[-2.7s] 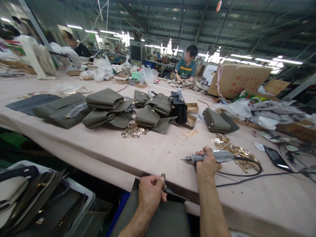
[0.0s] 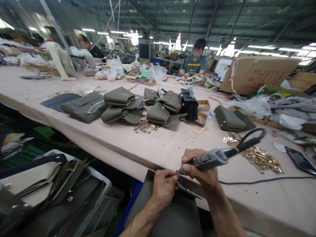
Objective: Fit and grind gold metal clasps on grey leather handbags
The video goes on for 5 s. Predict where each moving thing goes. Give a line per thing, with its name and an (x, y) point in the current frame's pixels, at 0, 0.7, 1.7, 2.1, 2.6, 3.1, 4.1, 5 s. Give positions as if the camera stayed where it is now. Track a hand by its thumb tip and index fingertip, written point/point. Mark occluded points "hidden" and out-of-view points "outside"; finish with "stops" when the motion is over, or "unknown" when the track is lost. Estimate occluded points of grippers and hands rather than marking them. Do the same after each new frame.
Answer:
grey corded electric screwdriver: (205, 161) (244, 153) (222, 150) (216, 149) (215, 149) (219, 152) (213, 171) hidden
grey leather handbag: (167, 211) (168, 197) (170, 202) (169, 198) (167, 196) (166, 200) (167, 210) (167, 211)
left hand: (178, 174)/(180, 181) (176, 178)/(178, 164) (178, 173)/(178, 168) (176, 173)/(177, 170) (175, 173)/(176, 171) (175, 173)/(176, 171) stops
right hand: (185, 163)/(187, 160) (232, 143)/(232, 143) unknown

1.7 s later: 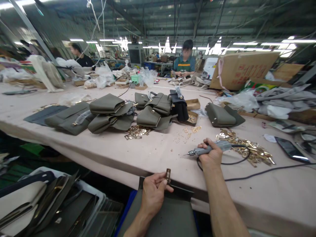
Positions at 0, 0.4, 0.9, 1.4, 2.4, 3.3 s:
grey corded electric screwdriver: (212, 149) (207, 148) (206, 148) (209, 151) (199, 174) hidden
grey leather handbag: (162, 212) (161, 208) (159, 206) (159, 209) (160, 221) (159, 223)

